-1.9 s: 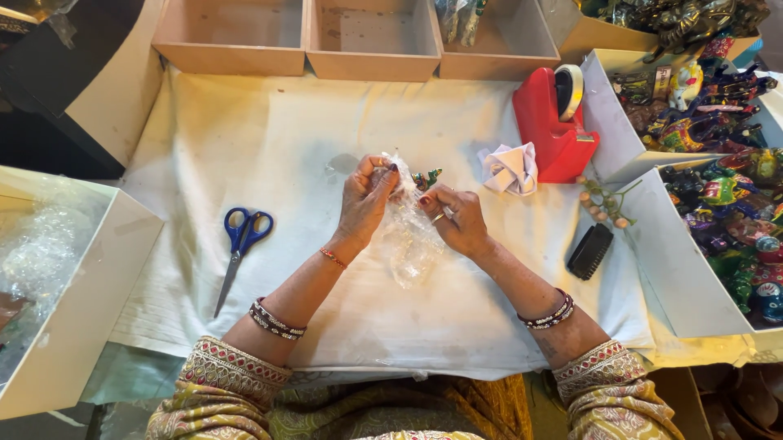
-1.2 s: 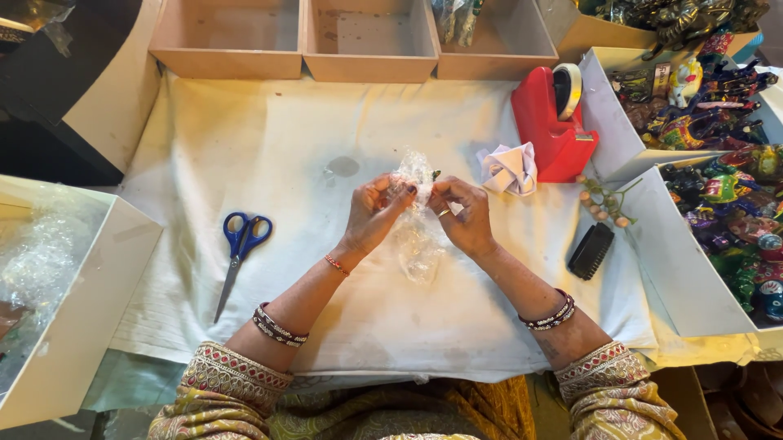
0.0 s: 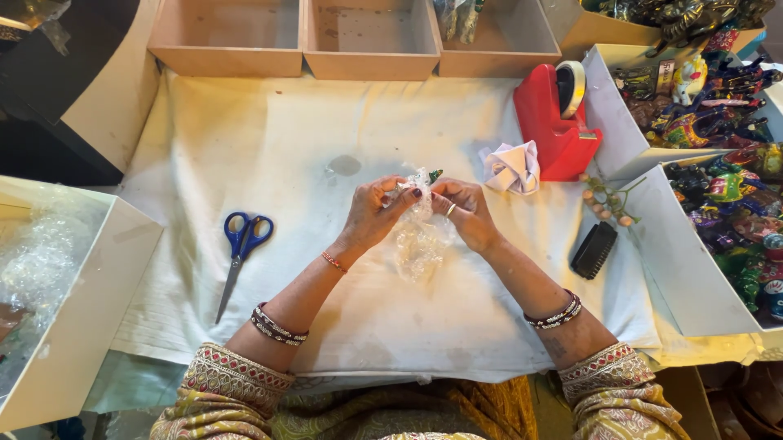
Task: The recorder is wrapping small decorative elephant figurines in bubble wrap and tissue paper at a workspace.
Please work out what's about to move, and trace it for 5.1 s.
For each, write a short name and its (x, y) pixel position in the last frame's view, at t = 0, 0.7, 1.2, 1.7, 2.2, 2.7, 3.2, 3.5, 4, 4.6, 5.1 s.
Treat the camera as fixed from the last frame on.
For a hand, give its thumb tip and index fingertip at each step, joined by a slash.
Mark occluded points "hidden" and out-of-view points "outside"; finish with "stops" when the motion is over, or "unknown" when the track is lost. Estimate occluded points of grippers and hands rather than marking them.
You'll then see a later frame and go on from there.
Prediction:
clear bubble wrap piece: (420, 225) (427, 220) (424, 195) (427, 194) (424, 207) (430, 205) (420, 212) (416, 216) (415, 210) stops
left hand: (418, 191)/(414, 190) (418, 191)/(418, 189) (410, 193)/(410, 182) (415, 192)/(415, 173) (413, 189)/(406, 193) (423, 194)/(411, 180) (416, 201)/(411, 189) (406, 193)/(408, 187) (414, 199)/(408, 194) (423, 207)/(416, 204) (428, 207)/(422, 204)
right hand: (431, 199)/(425, 201) (442, 188)/(441, 187) (421, 213)/(426, 190) (441, 206)/(432, 195) (445, 185)/(446, 183) (447, 182)/(450, 181) (432, 192)/(435, 192) (427, 201)/(426, 202) (426, 196)/(430, 190) (441, 189)/(448, 183) (441, 191)/(443, 185)

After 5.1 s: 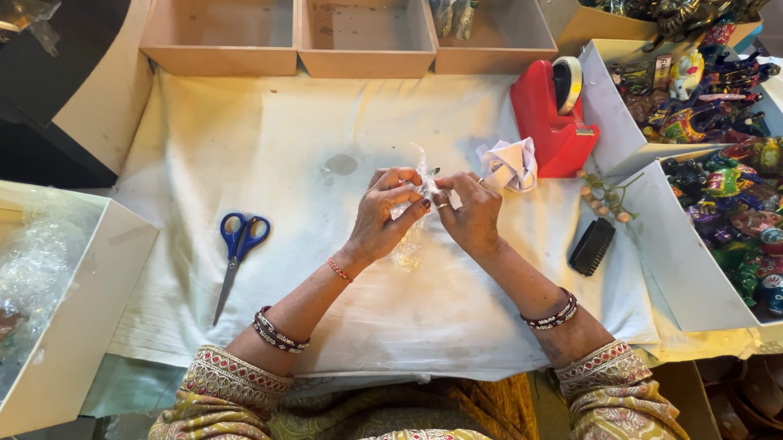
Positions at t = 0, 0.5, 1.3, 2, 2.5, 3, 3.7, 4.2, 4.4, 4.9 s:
clear bubble wrap piece: (417, 208) (432, 187) (429, 188) (428, 176) (426, 176) (378, 146) (348, 153) (360, 159) (391, 177) (391, 177)
green painted elephant figurine: (418, 182) (418, 182) (418, 182) (418, 182) (418, 182) (418, 182) (418, 182) (449, 156) (457, 148) (468, 150)
left hand: (426, 207)/(421, 203) (414, 188)/(416, 182) (409, 188)/(390, 143) (387, 173)/(370, 139) (380, 167)/(361, 137) (359, 155)/(342, 131) (373, 191)/(381, 183) (389, 193)/(401, 178) (404, 217)/(425, 202) (404, 217)/(413, 191)
right hand: (439, 190)/(441, 184) (458, 162)/(458, 168) (440, 183)/(437, 174) (440, 179)/(436, 178) (441, 178)/(436, 177) (466, 155)/(463, 164) (426, 191)/(431, 150) (459, 163)/(462, 149) (468, 157)/(473, 143) (476, 156)/(484, 146)

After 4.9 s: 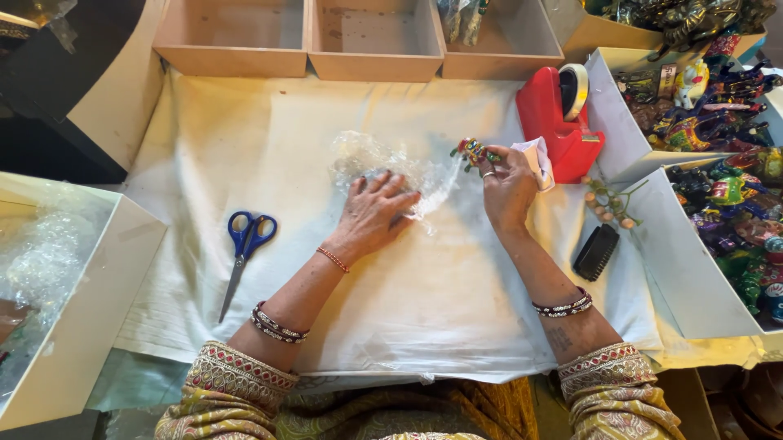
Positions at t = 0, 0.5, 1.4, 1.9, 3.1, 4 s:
clear bubble wrap piece: (396, 178) (411, 181) (409, 170) (382, 177) (412, 190) (437, 205)
green painted elephant figurine: (473, 153) (434, 175) (465, 161) (466, 161) (468, 155) (462, 162)
left hand: (409, 218)/(417, 193) (396, 222)/(419, 220) (395, 170)/(402, 172) (377, 177)/(343, 145) (435, 242)/(436, 217) (423, 224)/(425, 209)
right hand: (481, 159)/(489, 149) (451, 180)/(451, 171) (468, 163)/(476, 157) (472, 165)/(482, 151) (473, 163)/(479, 151) (467, 169)/(474, 157)

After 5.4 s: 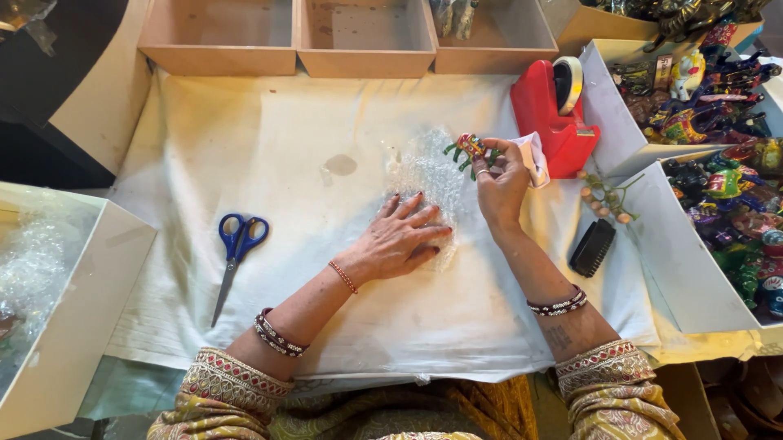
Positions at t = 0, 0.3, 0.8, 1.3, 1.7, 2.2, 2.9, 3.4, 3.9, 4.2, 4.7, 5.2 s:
clear bubble wrap piece: (423, 192) (423, 193) (426, 205) (425, 206) (422, 192) (415, 183) (411, 180) (411, 182) (413, 183) (413, 186) stops
green painted elephant figurine: (472, 150) (431, 178) (425, 196) (419, 195) (422, 192) (421, 198) (418, 197) (418, 199) (416, 201) (420, 203) (413, 205) (417, 209)
left hand: (433, 255)/(448, 231) (434, 259)/(443, 234) (401, 209)/(413, 204) (411, 264)/(424, 215) (411, 207)/(409, 201) (410, 244)/(419, 202) (408, 202)/(407, 202) (418, 215)/(415, 203) (413, 206)/(412, 206) (420, 220)/(413, 207) (407, 201)/(410, 197) (414, 211)/(410, 195)
right hand: (476, 158)/(484, 144) (439, 183)/(441, 165) (431, 192)/(422, 182) (433, 191)/(424, 179) (436, 187)/(421, 182) (431, 221)/(421, 190) (429, 207)/(417, 193) (437, 193)/(422, 186) (429, 210)/(420, 194) (433, 187)/(430, 196) (421, 210)/(422, 194) (422, 207)/(425, 196)

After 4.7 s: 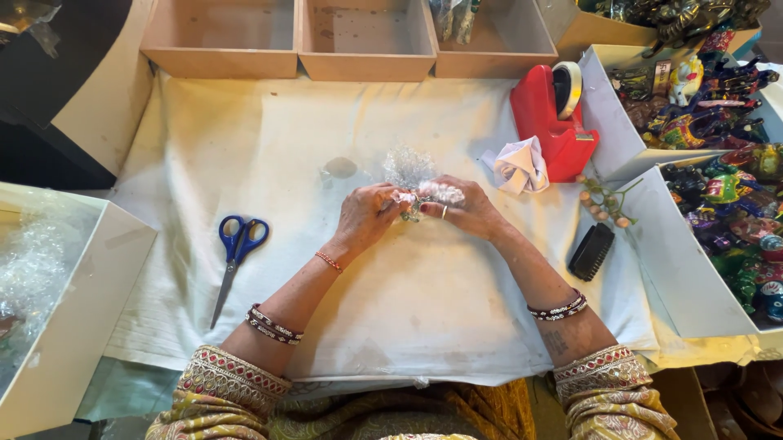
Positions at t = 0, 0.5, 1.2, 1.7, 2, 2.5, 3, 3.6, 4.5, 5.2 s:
clear bubble wrap piece: (414, 187) (414, 191) (410, 193) (415, 190) (419, 191) (422, 194) (411, 190) (408, 191) (428, 198) (418, 208)
left hand: (408, 201)/(410, 197) (415, 211)/(411, 195) (395, 176)/(368, 155) (411, 163)/(403, 159) (408, 159)/(406, 160) (425, 191)/(421, 162) (405, 159)/(409, 153) (404, 153)/(407, 154) (433, 222)/(434, 212) (400, 206)/(418, 195)
right hand: (422, 210)/(423, 194) (422, 207)/(426, 196) (419, 205)/(431, 197) (421, 206)/(432, 199) (429, 199)/(432, 179) (444, 174)/(460, 163) (424, 207)/(414, 189) (426, 213)/(409, 194) (443, 216)/(426, 175) (442, 210)/(422, 197)

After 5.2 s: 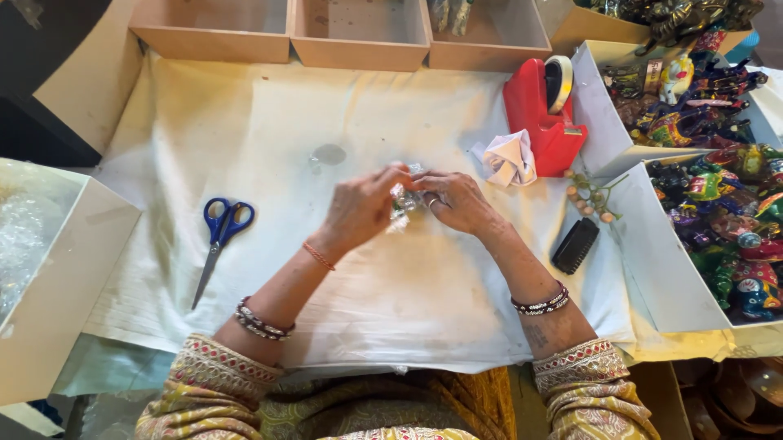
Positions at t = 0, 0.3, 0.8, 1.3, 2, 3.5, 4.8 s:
clear bubble wrap piece: (405, 196) (398, 197) (405, 192) (407, 192) (414, 189) (401, 180) (402, 182)
green painted elephant figurine: (401, 203) (397, 202) (407, 199) (408, 201) (412, 199) (402, 185) (402, 185)
left hand: (387, 193)/(405, 182) (371, 217)/(377, 191) (401, 211)/(397, 205) (404, 203)/(397, 178) (406, 201)/(402, 194) (409, 189)/(384, 143) (406, 189)/(400, 176)
right hand: (430, 199)/(410, 185) (436, 201)/(403, 187) (437, 205)/(406, 188) (437, 204)/(407, 190) (431, 180)/(426, 172) (421, 185)/(416, 175) (414, 189)/(413, 181)

